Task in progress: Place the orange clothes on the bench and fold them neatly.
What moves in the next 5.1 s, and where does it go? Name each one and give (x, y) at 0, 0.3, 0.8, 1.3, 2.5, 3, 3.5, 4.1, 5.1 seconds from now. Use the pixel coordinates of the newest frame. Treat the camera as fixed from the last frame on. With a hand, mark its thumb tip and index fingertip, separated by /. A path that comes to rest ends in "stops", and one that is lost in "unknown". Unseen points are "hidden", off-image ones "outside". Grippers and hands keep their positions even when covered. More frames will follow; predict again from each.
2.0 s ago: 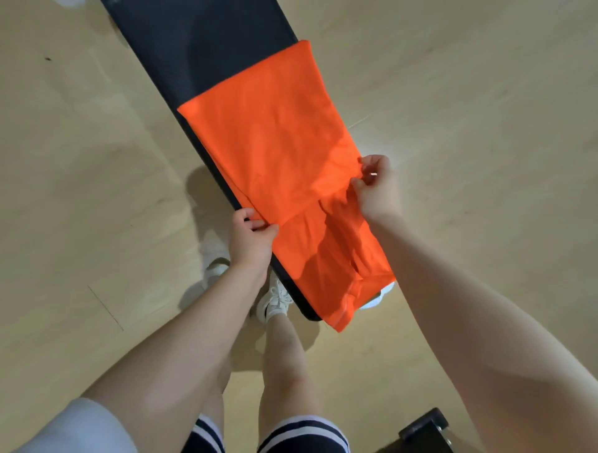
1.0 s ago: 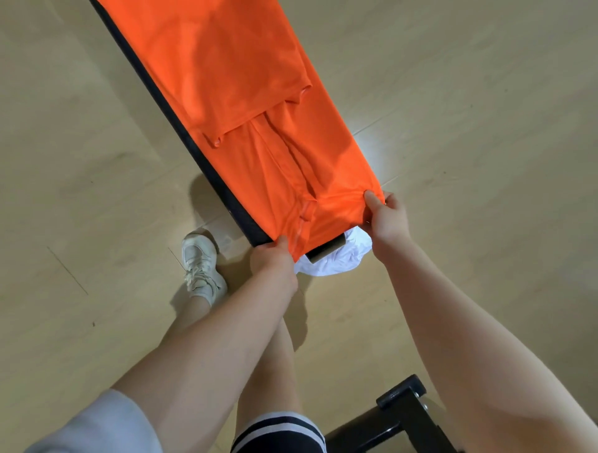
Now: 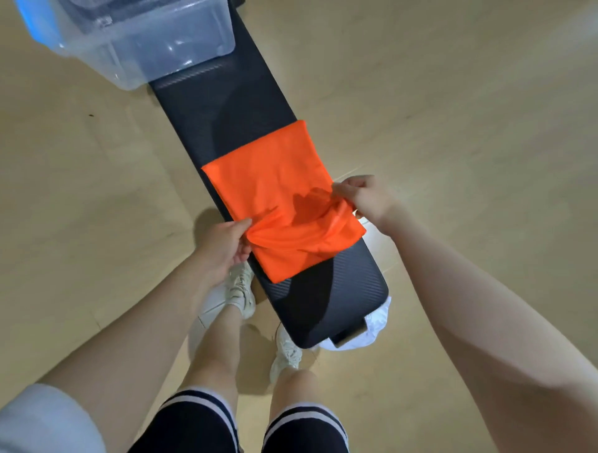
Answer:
orange shirt: (280, 198) (272, 190) (265, 176) (267, 162) (281, 197) (287, 209) (281, 190) (272, 193) (250, 189)
left hand: (251, 218)/(256, 228) (233, 184)/(235, 197) (220, 180)/(225, 176) (273, 225)/(257, 187) (275, 252)/(275, 257) (256, 240)/(252, 234) (233, 168)/(230, 184) (266, 218)/(243, 189) (210, 191)/(211, 188)
right hand: (330, 183)/(332, 200) (311, 169)/(304, 163) (305, 138)/(309, 151) (265, 208)/(268, 179) (353, 220)/(357, 225) (345, 234)/(342, 223) (322, 162)/(328, 171) (278, 212)/(281, 183) (286, 205)/(293, 202)

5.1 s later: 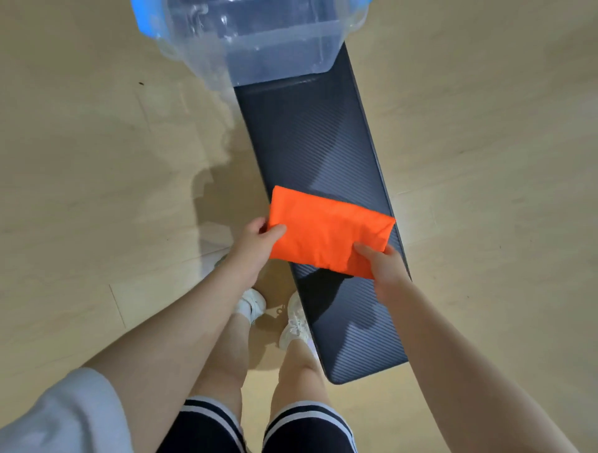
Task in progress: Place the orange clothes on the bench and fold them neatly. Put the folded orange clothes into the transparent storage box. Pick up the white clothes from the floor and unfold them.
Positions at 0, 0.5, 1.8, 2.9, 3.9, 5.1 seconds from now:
orange shirt: (329, 232) outside outside hidden hidden hidden
white T-shirt: (376, 360) (376, 360) (376, 360) (376, 360) outside outside
left hand: (287, 225)/(286, 220) (119, 2)/outside (272, 55)/(292, 61) (332, 396)/(332, 394) outside outside
right hand: (352, 247)/(357, 243) (309, 21)/outside (346, 184)/(328, 193) (332, 407)/(332, 398) outside unknown

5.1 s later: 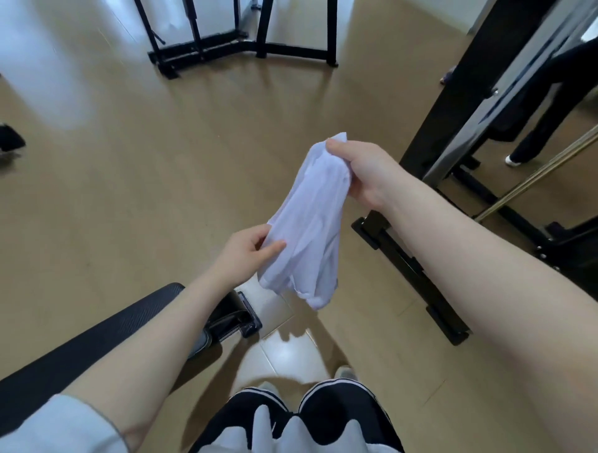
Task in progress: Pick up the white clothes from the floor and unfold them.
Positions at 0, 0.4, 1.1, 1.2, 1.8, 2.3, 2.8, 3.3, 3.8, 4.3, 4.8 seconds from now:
white T-shirt: (308, 224) (331, 231) (327, 248) (322, 253) (301, 268) (283, 244) (280, 251) (273, 273) (285, 237) (264, 213) (169, 302)
left hand: (287, 241)/(282, 250) (316, 170)/(323, 181) (334, 184)/(330, 186) (325, 184)/(324, 185) (301, 202)/(308, 195) (274, 230)/(277, 231) (237, 277)/(238, 281) (226, 225)/(235, 224) (229, 183)/(234, 184) (189, 181)/(206, 181) (66, 305)/(82, 301)
right hand: (326, 144)/(320, 153) (361, 164)/(354, 164) (346, 194)/(346, 175) (337, 201)/(326, 192) (293, 208)/(287, 206) (265, 193)/(275, 196) (309, 171)/(312, 171) (312, 235)/(306, 230) (340, 202)/(337, 206) (308, 229)/(305, 225) (169, 356)/(173, 347)

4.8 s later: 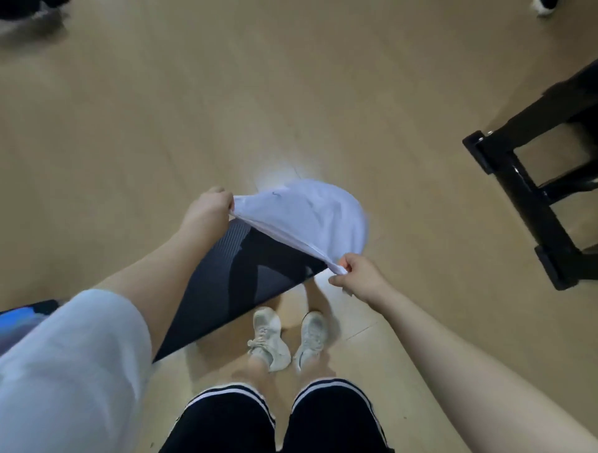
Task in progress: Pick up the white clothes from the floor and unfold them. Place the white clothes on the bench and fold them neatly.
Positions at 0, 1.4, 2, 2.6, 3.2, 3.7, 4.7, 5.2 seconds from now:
white T-shirt: (306, 217) (201, 293) (226, 284) (214, 303) (210, 284) (229, 275) (224, 271) (219, 274)
left hand: (214, 211)/(226, 208) (193, 362)/(197, 356) (235, 321)/(231, 320) (210, 369)/(210, 370) (233, 325)/(236, 322) (308, 281)/(309, 282) (256, 292)/(245, 282) (210, 338)/(200, 325)
right hand: (334, 282)/(345, 274) (255, 356)/(251, 362) (281, 296)/(281, 299) (291, 329)/(289, 331) (333, 270)/(329, 270) (327, 277)/(324, 270) (331, 229)/(332, 229) (223, 308)/(221, 305)

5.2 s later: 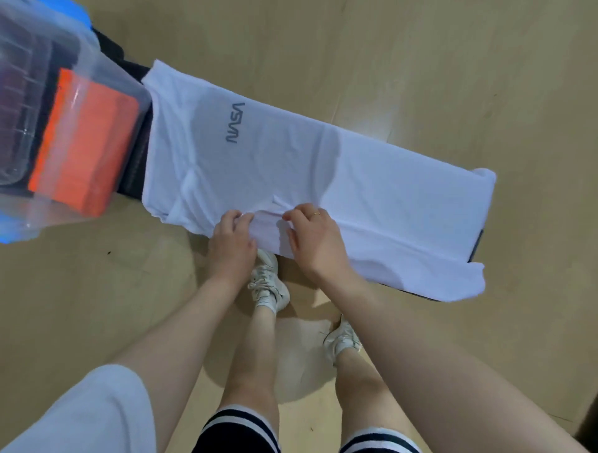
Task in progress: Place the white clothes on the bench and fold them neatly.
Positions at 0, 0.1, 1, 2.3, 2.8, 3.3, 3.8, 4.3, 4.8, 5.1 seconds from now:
white T-shirt: (313, 187) (310, 186) (270, 156) (317, 166) (304, 179) (305, 174) (330, 181) (319, 184) (306, 187) (294, 170)
left hand: (246, 243)/(245, 219) (228, 243)/(221, 218) (148, 204)/(154, 204) (320, 112)/(315, 118) (255, 187)/(264, 177) (407, 206)/(393, 200) (357, 242)/(379, 228) (384, 226)/(378, 223) (237, 158)/(245, 144) (169, 105)/(176, 100)
right hand: (293, 232)/(290, 225) (272, 225)/(267, 211) (261, 190)/(260, 181) (365, 134)/(373, 133) (409, 235)/(399, 213) (461, 169)/(477, 177) (472, 248)/(461, 260) (484, 254)/(500, 253) (302, 151)/(295, 148) (216, 107)/(225, 107)

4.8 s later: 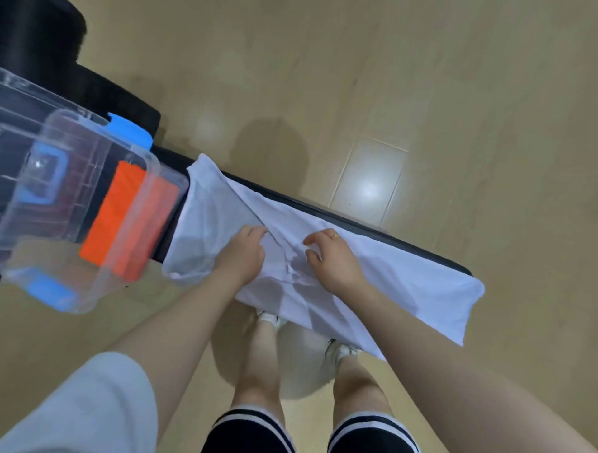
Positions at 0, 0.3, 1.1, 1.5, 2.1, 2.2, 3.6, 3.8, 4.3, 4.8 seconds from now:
white T-shirt: (313, 269) (298, 248) (283, 240) (283, 254) (258, 275) (253, 268) (203, 268) (249, 271) (300, 274) (314, 280)
left hand: (257, 244)/(264, 228) (203, 192)/(209, 184) (195, 191)/(203, 188) (170, 278)/(171, 277) (166, 267)/(171, 270) (164, 252)/(169, 253) (100, 227)/(97, 234) (182, 252)/(177, 253) (289, 294)/(290, 295) (325, 325)/(319, 308)
right hand: (311, 248)/(305, 240) (242, 198)/(249, 194) (235, 218)/(229, 208) (241, 255)/(234, 243) (210, 213)/(207, 213) (204, 197)/(203, 194) (156, 153)/(127, 148) (237, 186)/(210, 180) (314, 233)/(319, 238) (382, 258)/(365, 249)

